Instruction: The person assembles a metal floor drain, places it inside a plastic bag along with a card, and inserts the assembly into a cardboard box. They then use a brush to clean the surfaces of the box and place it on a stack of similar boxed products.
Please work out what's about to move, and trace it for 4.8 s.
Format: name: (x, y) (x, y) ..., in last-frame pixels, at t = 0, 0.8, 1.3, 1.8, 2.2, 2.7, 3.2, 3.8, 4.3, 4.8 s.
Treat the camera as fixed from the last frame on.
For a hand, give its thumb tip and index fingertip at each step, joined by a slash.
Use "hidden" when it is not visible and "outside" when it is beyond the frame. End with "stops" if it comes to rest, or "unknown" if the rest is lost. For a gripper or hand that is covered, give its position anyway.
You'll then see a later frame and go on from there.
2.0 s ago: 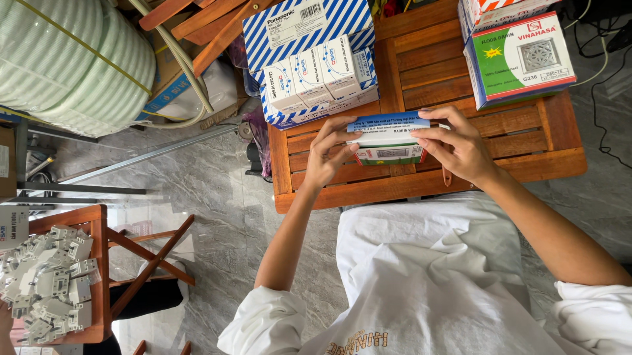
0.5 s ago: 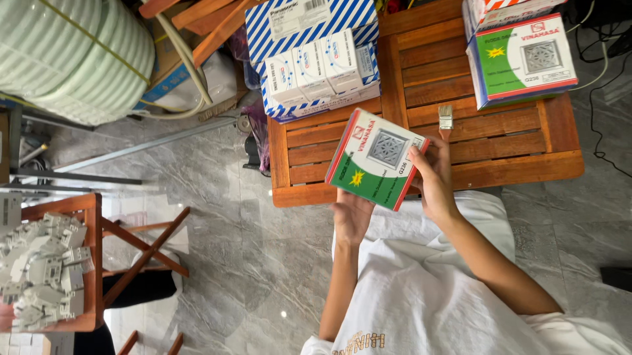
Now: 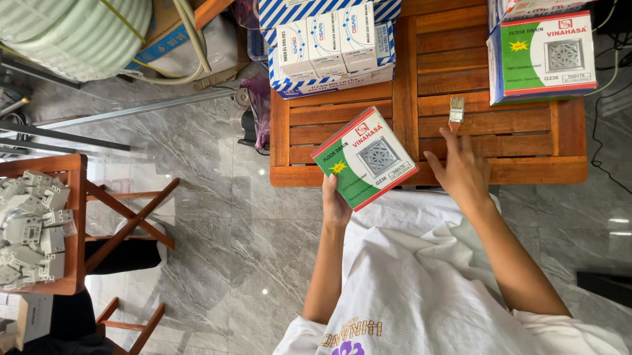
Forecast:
green and white Vinahasa floor drain box: (364, 160) (383, 159) (391, 164) (392, 163) (392, 158) (382, 160) (379, 158) (373, 145) (377, 156) (376, 155)
paintbrush with orange handle: (454, 128) (411, 177) (428, 157) (433, 161) (375, 194) (412, 186) (446, 170) (412, 204) (422, 170) (428, 205)
left hand: (332, 170)/(333, 153) (354, 174)/(355, 151) (362, 177)/(354, 147) (359, 178)/(356, 148) (355, 176)/(363, 151) (343, 172)/(352, 149) (353, 172)/(354, 150) (343, 164)/(342, 142) (349, 169)/(348, 146) (347, 164)/(339, 137)
right hand: (425, 152)/(444, 132) (457, 157)/(451, 152) (449, 133)/(447, 130) (444, 147)/(443, 144) (393, 172)/(393, 173) (440, 157)/(437, 159) (473, 151)/(470, 159) (443, 185)/(441, 184) (451, 149)/(453, 144) (438, 181)/(437, 173)

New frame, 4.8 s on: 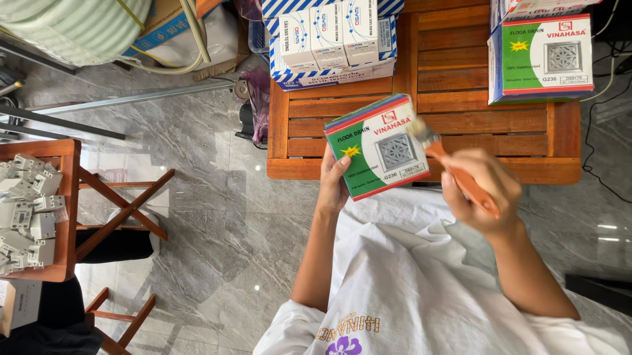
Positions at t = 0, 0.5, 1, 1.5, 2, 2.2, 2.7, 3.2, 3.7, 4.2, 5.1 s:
green and white Vinahasa floor drain box: (377, 148) (381, 146) (387, 146) (389, 149) (394, 153) (398, 148) (370, 135) (363, 127) (363, 123) (361, 124) (359, 139)
paintbrush with orange handle: (452, 167) (446, 177) (436, 178) (421, 189) (397, 205) (371, 172) (457, 208) (482, 160) (382, 230) (461, 166) (494, 141)
left hand: (348, 156)/(341, 129) (354, 153)/(347, 125) (360, 154)/(351, 124) (359, 156)/(356, 129) (339, 150)/(358, 133) (335, 153)/(357, 133) (337, 148)/(350, 133) (330, 137)/(347, 130) (330, 131)/(346, 125) (328, 136)/(339, 122) (321, 143)/(335, 130)
right hand: (441, 172)/(440, 165) (431, 181)/(428, 170) (423, 187)/(417, 176) (410, 195)/(403, 186) (388, 212)/(382, 205) (371, 182)/(364, 172) (455, 209)/(445, 200) (472, 165)/(468, 155) (381, 231)/(376, 229) (460, 172)/(459, 164) (497, 139)/(491, 132)

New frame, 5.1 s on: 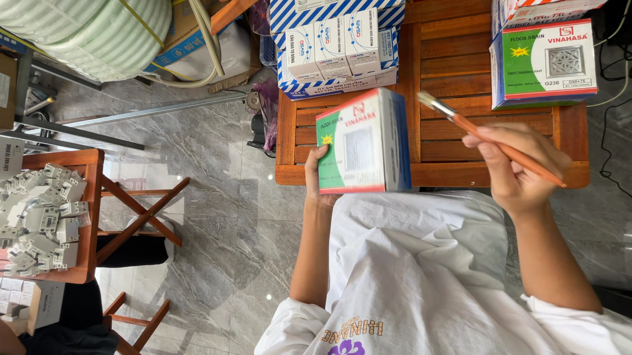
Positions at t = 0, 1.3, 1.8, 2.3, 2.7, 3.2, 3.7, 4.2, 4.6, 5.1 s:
green and white Vinahasa floor drain box: (362, 142) (349, 154) (360, 170) (353, 164) (383, 190) (402, 145) (376, 158) (359, 146) (364, 167) (352, 142)
paintbrush with orange handle: (489, 139) (451, 238) (473, 137) (467, 227) (440, 148) (468, 145) (519, 129) (453, 235) (496, 140) (448, 240)
left hand: (325, 146)/(339, 134) (316, 144)/(335, 130) (328, 152)/(350, 142) (318, 150)/(335, 139) (354, 166)/(370, 163) (328, 130)/(374, 138) (348, 156)/(357, 152) (329, 147)/(339, 145) (330, 158)/(344, 158) (318, 145)/(333, 141)
right hand: (492, 137)/(486, 131) (443, 248)/(434, 237) (472, 137)/(464, 129) (451, 245)/(439, 236) (431, 154)/(432, 154) (441, 157)/(448, 141) (520, 138)/(497, 109) (443, 251)/(431, 226) (496, 155)/(470, 142) (448, 256)/(427, 236)

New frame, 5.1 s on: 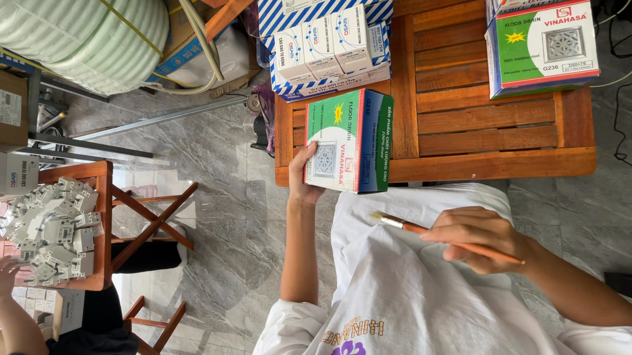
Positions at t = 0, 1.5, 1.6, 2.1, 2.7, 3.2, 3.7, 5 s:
green and white Vinahasa floor drain box: (349, 141) (381, 193) (381, 191) (376, 144) (349, 147) (349, 158) (339, 144) (392, 154)
paintbrush with orange handle: (444, 238) (445, 170) (444, 168) (454, 142) (439, 229) (476, 129) (445, 226) hidden
left hand: (315, 145)/(330, 141) (362, 175)/(377, 151) (367, 171)/(380, 149) (345, 154)/(340, 132) (314, 146)/(327, 141) (311, 150)/(327, 141) (301, 146)/(316, 131) (356, 164)/(360, 146)
right hand: (445, 254)/(424, 234) (420, 175)/(415, 164) (418, 179)/(416, 163) (433, 145)/(438, 133) (431, 241)/(421, 218) (471, 144)/(458, 135) (442, 239)/(422, 224) (444, 157)/(422, 140)

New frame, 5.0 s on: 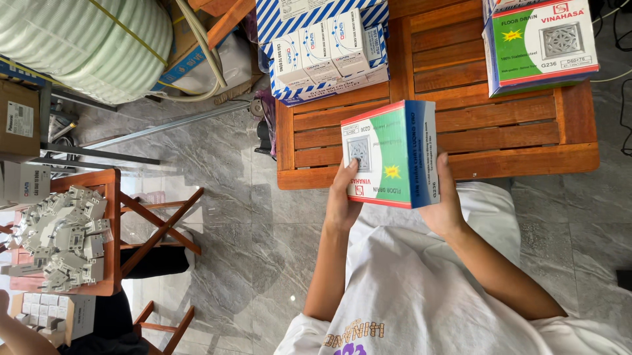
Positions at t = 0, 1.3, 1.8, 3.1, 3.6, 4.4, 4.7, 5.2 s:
green and white Vinahasa floor drain box: (389, 154) (386, 175) (373, 173) (367, 153) (365, 145) (354, 133) (349, 133) (350, 141)
paintbrush with orange handle: hidden (392, 173) (469, 159) (387, 202) (413, 182) (357, 229) (394, 195) (445, 133)
left hand: (354, 165)/(358, 147) (334, 173)/(385, 157) (333, 175)/(372, 154) (314, 159)/(348, 136) (311, 150)/(349, 130) (302, 147)/(336, 124) (295, 144)/(331, 120) (294, 145)/(334, 122)
right hand: (439, 156)/(417, 139) (394, 168)/(381, 161) (473, 153)/(471, 154) (381, 206)/(380, 200) (409, 178)/(406, 178) (350, 227)/(348, 228) (389, 194)/(385, 195) (446, 140)/(450, 124)

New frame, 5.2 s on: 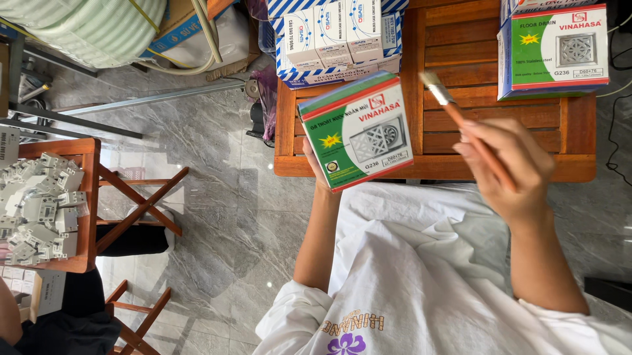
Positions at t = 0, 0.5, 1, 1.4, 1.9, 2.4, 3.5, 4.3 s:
green and white Vinahasa floor drain box: (357, 131) (346, 128) (367, 144) (371, 144) (362, 136) (377, 150) (384, 152) (363, 143)
paintbrush with orange handle: (469, 131) (432, 207) (446, 154) (433, 154) (417, 207) (420, 146) (396, 153) (414, 206)
left hand: (299, 131)/(341, 110) (300, 131)/(336, 110) (316, 144)/(351, 124) (320, 142)/(357, 124) (313, 137)/(346, 119) (326, 148)/(365, 131) (333, 147)/(368, 133) (313, 138)/(350, 125)
right hand: (470, 138)/(476, 122) (425, 215)/(416, 192) (439, 175)/(424, 152) (422, 173)/(419, 154) (408, 224)/(392, 202) (413, 157)/(404, 136) (387, 160)/(382, 153) (410, 223)/(404, 223)

